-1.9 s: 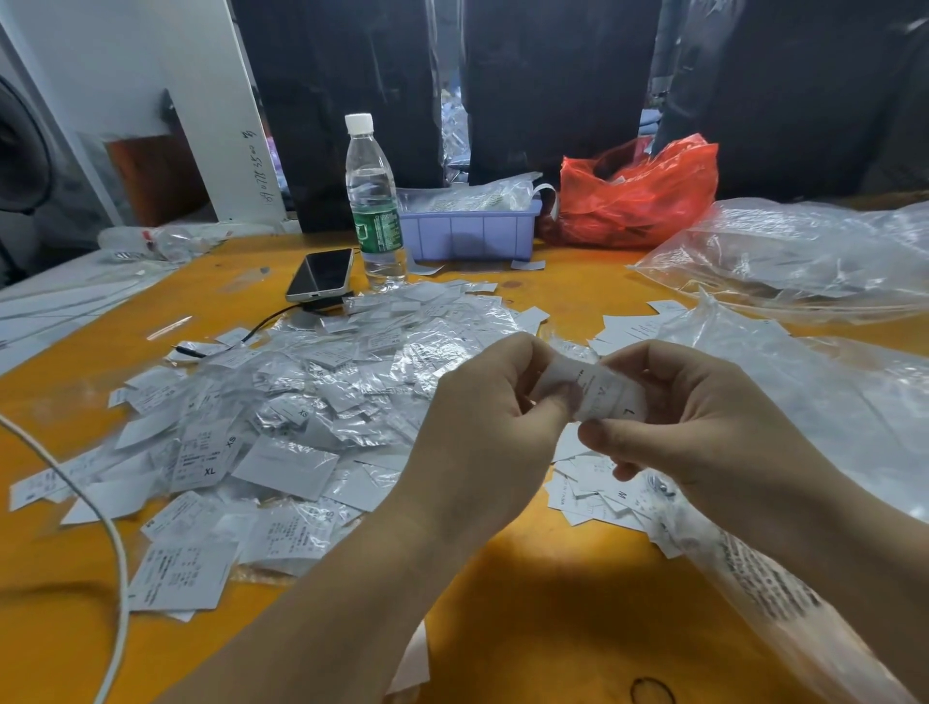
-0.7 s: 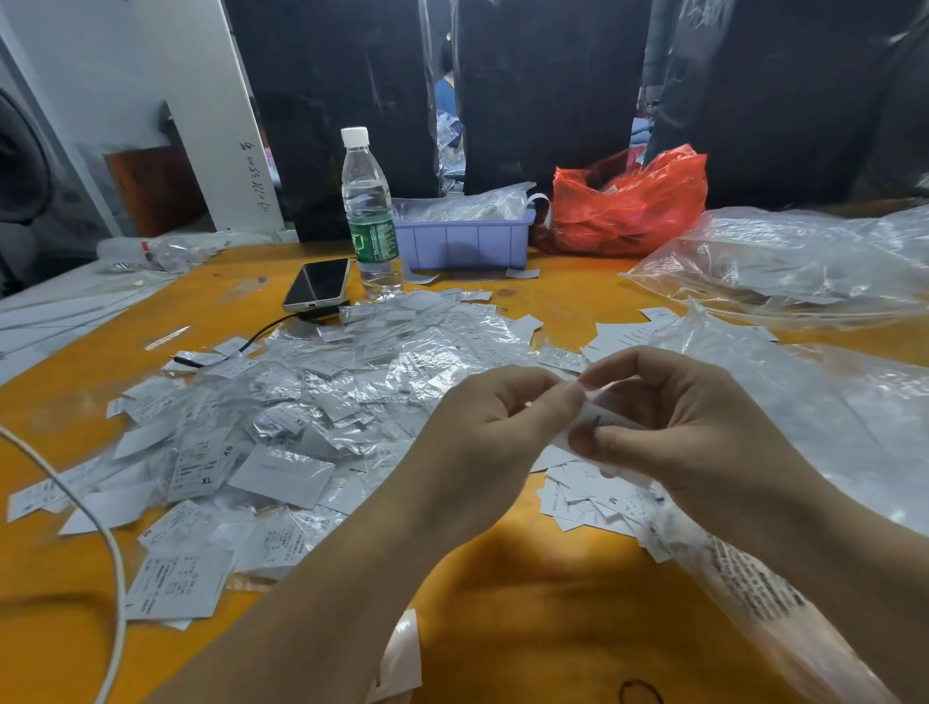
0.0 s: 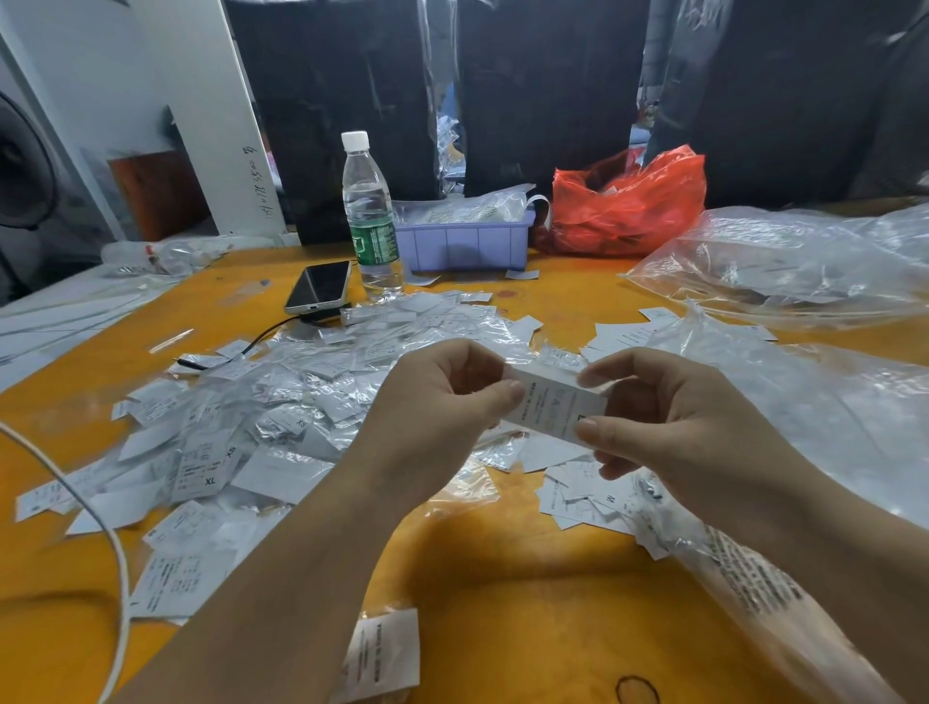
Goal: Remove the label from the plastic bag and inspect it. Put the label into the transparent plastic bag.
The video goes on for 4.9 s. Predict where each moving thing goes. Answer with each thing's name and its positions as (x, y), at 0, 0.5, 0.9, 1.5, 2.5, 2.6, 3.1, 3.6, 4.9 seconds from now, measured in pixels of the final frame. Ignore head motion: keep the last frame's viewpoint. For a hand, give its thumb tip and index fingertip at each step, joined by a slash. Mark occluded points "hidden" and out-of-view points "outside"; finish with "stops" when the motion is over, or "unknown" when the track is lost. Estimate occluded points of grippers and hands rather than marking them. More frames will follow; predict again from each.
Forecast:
white label in a clear sleeve: (553, 405) (483, 395) hidden hidden hidden hidden hidden hidden hidden
white printed label: hidden hidden hidden hidden (567, 488) (573, 492) (575, 440) (522, 373) (521, 395)
large clear bag with printed warning: (806, 472) (806, 472) (806, 472) (806, 472) (892, 507) (896, 508) (923, 524) (787, 452) (787, 452)
left hand: (519, 376)/(517, 389) (458, 367)/(460, 370) (543, 416)/(542, 413) (551, 447)/(581, 414) (557, 467)/(580, 480) (573, 476)/(592, 489) (570, 433)/(583, 452) (526, 378)/(537, 348) (530, 347)/(541, 394)
right hand: (575, 428)/(576, 386) (599, 397)/(597, 378) (589, 418)/(577, 398) (581, 451)/(564, 444) (661, 525)/(667, 491) (664, 519)/(668, 483) (740, 569)/(679, 478) (584, 363)/(578, 303) (568, 395)/(559, 389)

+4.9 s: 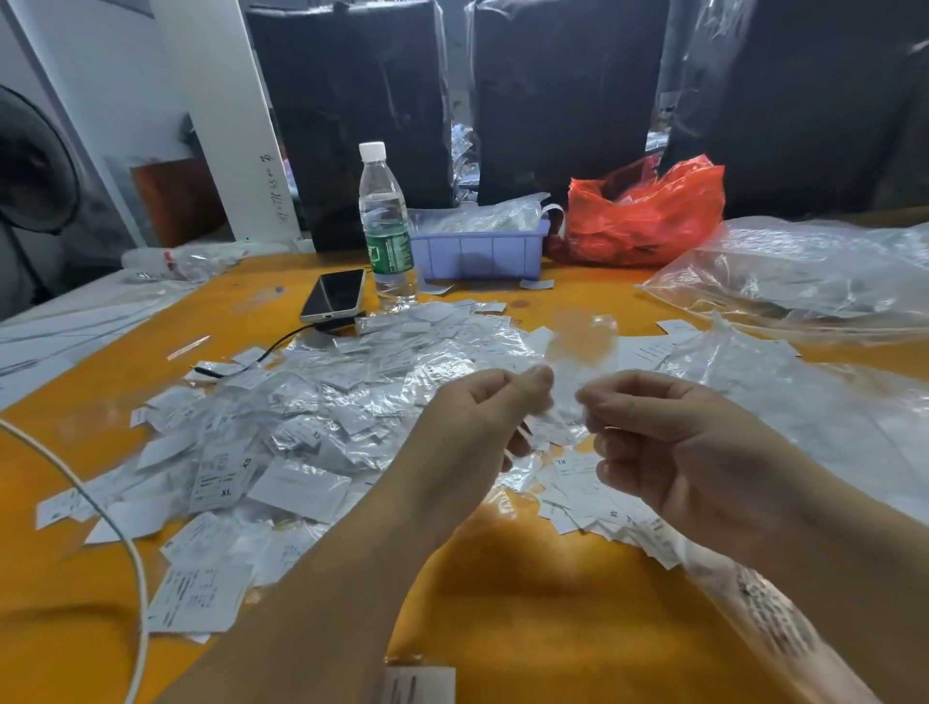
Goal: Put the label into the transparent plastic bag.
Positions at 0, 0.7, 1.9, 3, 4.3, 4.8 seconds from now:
white printed label: (540, 414) (537, 437) (518, 422) (513, 371) (550, 382) (551, 383)
small clear plastic bag: (578, 370) (554, 427) (545, 425) (562, 434) (575, 442) (562, 440)
left hand: (550, 366)/(560, 411) (550, 400)/(552, 426) (512, 393)/(525, 393) (517, 379)/(510, 337) (556, 404)/(532, 400) (560, 411)/(555, 389)
right hand: (590, 416)/(579, 409) (546, 432)/(537, 429) (567, 445)/(564, 453) (565, 444)/(568, 458) (569, 422)/(553, 430) (563, 432)/(544, 427)

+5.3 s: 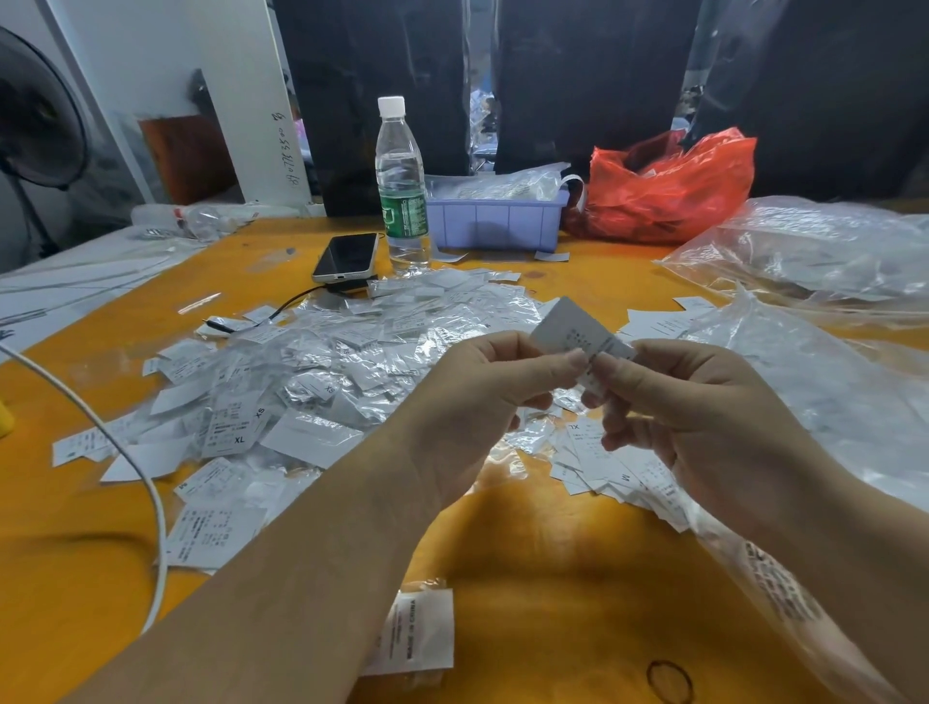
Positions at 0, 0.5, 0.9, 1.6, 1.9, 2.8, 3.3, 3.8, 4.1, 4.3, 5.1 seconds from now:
white printed label: (579, 340) (586, 366) (581, 377) (617, 349) (617, 343) (609, 344) (597, 348) (567, 398) (556, 410) (533, 403) (513, 393)
small clear plastic bag: (588, 392) (574, 395) (572, 399) (563, 415) (556, 411) (556, 412) (555, 409) (559, 405) (556, 410) (545, 400) (516, 399)
left hand: (584, 364)/(573, 373) (569, 358)/(567, 378) (556, 346)/(559, 360) (572, 396)/(568, 402) (554, 394)/(552, 400) (577, 374)/(567, 393) (583, 385)/(592, 391) (579, 384)/(583, 398) (579, 377)/(579, 397) (551, 364)/(554, 366) (538, 370)/(538, 368)
right hand: (600, 372)/(579, 389) (597, 390)/(579, 352) (581, 424)/(559, 354) (605, 381)/(586, 365) (613, 376)/(586, 359) (610, 360)/(582, 365) (612, 356)/(586, 358) (597, 369)/(590, 361) (593, 375)/(579, 375) (606, 363)/(596, 363) (572, 425)/(563, 421)

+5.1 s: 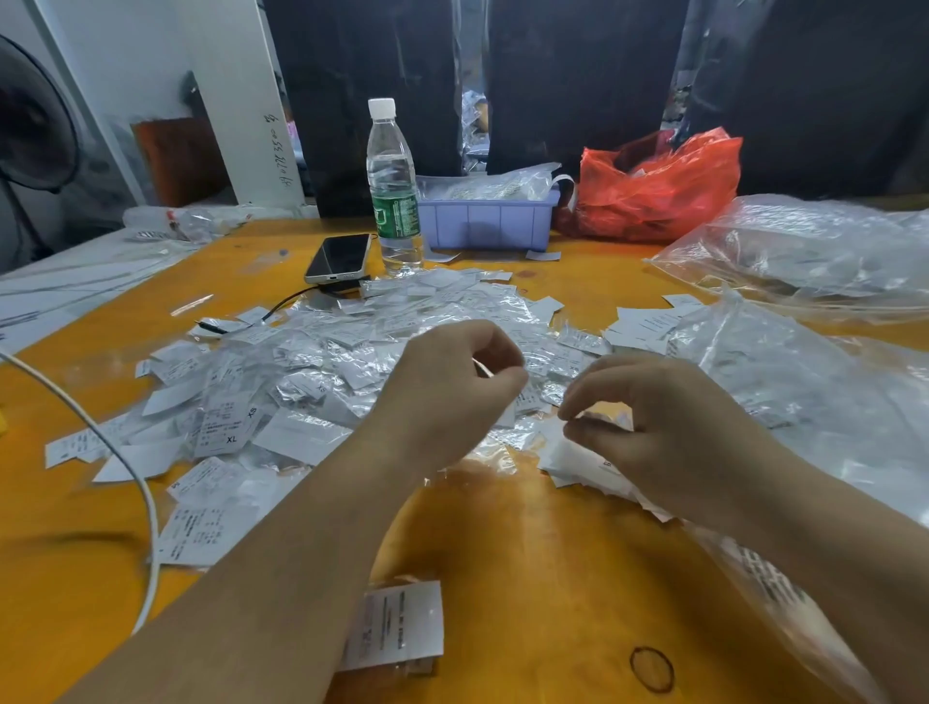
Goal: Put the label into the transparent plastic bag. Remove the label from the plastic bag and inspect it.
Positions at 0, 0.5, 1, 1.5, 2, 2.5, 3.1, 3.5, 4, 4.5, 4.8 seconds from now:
white printed label: (501, 389) hidden hidden hidden hidden hidden hidden (454, 518) stops
small clear plastic bag: (504, 395) hidden hidden hidden hidden hidden hidden (465, 516) stops
white XL size label: hidden (547, 433) (529, 393) (554, 411) (561, 424) (573, 433) (569, 417) (544, 369) (571, 354) (590, 346) (591, 344)
small clear plastic bag: hidden hidden hidden hidden hidden hidden (689, 392) (568, 361) (557, 389) (580, 386) (576, 389)
large clear bag with printed warning: (817, 447) (817, 447) (817, 447) (817, 447) (889, 543) outside (821, 449) stops
left hand: (526, 366)/(526, 364) (562, 394)/(586, 420) (528, 395)/(542, 377) (538, 401)/(561, 394) (545, 405)/(569, 401) (559, 413)/(578, 406) (553, 399)/(577, 391) (525, 360)/(540, 339) (555, 373)/(562, 370) (591, 381)/(576, 378) (571, 379)/(566, 389)
right hand: (559, 420)/(550, 416) (549, 411)/(538, 415) (535, 397)/(538, 382) (574, 351)/(586, 376) (742, 459)/(667, 480) (740, 498)/(720, 469) (713, 393)/(679, 365) (570, 329)/(562, 337) (561, 380)/(558, 388) (588, 379)/(595, 376) (599, 376)/(613, 371)

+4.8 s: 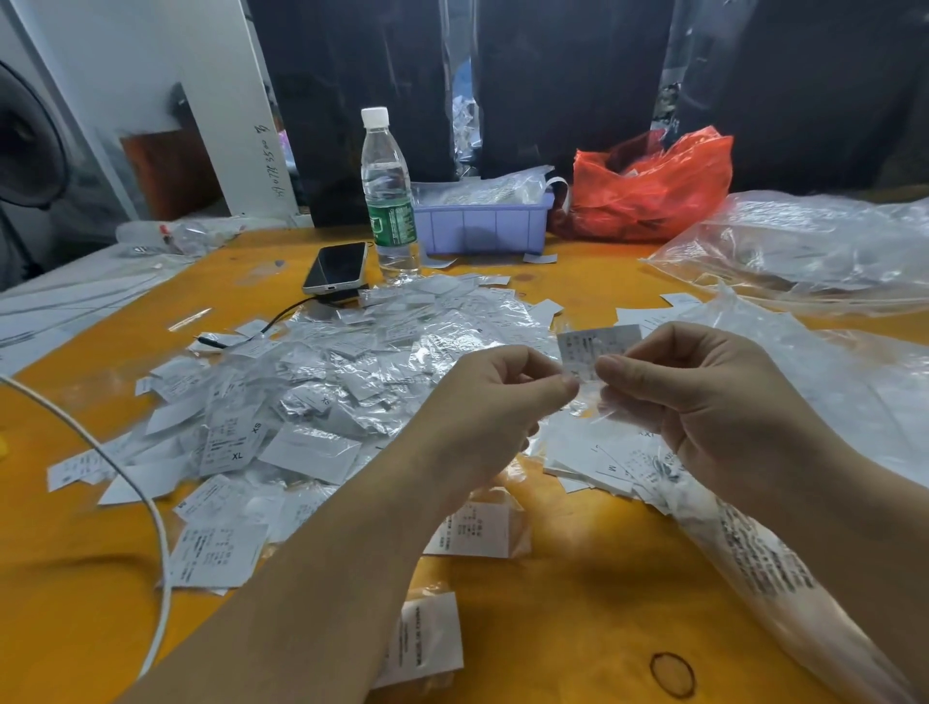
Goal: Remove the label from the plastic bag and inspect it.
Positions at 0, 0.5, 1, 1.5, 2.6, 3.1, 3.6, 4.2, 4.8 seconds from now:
white XL size label: (598, 350) (578, 365) (593, 353) (618, 327) (603, 373) (609, 359) stops
small clear plastic bag: (584, 395) (566, 405) (571, 403) (555, 417) (553, 420) (553, 420) (550, 418) (549, 420) (556, 410)
left hand: (578, 384)/(572, 394) (544, 346)/(552, 367) (558, 367)/(558, 374) (564, 375)/(568, 383) (586, 396)/(578, 413) (581, 394)/(576, 402) (596, 396)/(581, 403) (590, 393)/(575, 394) (573, 393)/(563, 381)
right hand: (607, 382)/(621, 376) (582, 388)/(578, 394) (601, 380)/(601, 379) (620, 345)/(633, 331) (598, 385)/(590, 334) (610, 381)/(617, 339) (611, 376)/(618, 340) (609, 377)/(611, 336) (606, 379)/(620, 339)

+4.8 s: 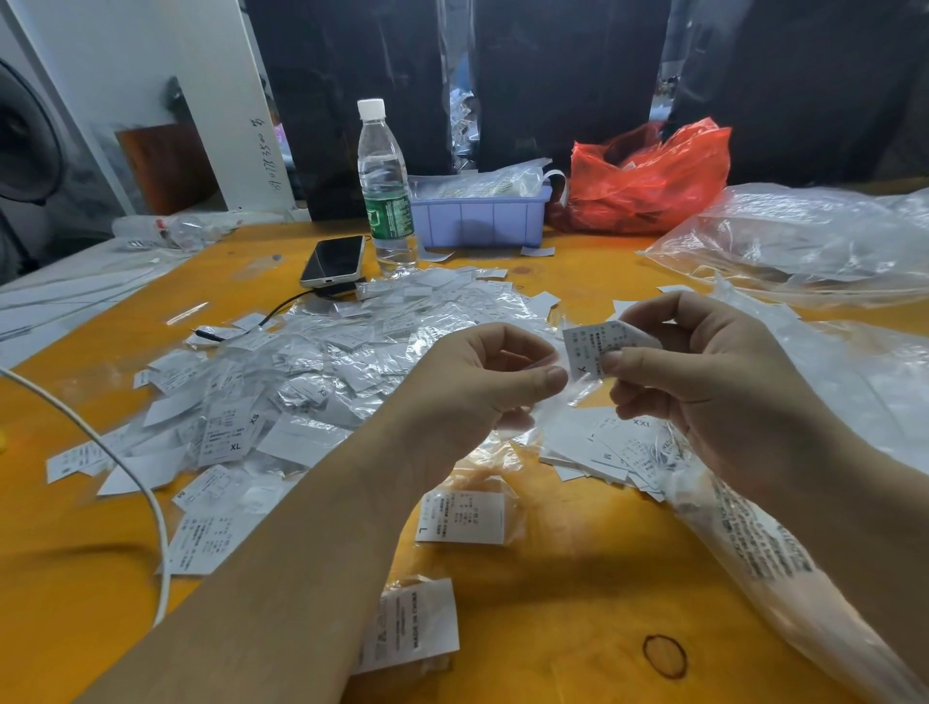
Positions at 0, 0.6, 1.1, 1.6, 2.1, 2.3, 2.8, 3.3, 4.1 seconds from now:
white XL size label: (607, 347) (612, 332) (612, 354) (603, 354) (606, 348) (607, 347) (609, 346) (597, 367) (577, 382)
small clear plastic bag: (552, 399) (547, 398) (545, 398) (548, 398) (542, 398) (543, 399) (549, 397) (550, 378) (562, 379)
left hand: (568, 382)/(559, 370) (567, 381)/(556, 354) (569, 379)/(562, 349) (575, 380)/(565, 348) (563, 375)/(556, 348) (565, 379)/(560, 348) (570, 379)/(563, 347) (557, 363)/(552, 345) (565, 370)/(555, 348)
right hand: (600, 367)/(615, 328) (615, 346)/(622, 310) (605, 356)/(618, 325) (596, 355)/(619, 342) (602, 362)/(618, 331) (605, 357)/(622, 331) (600, 353)/(626, 332) (586, 373)/(605, 348) (593, 364)/(611, 348)

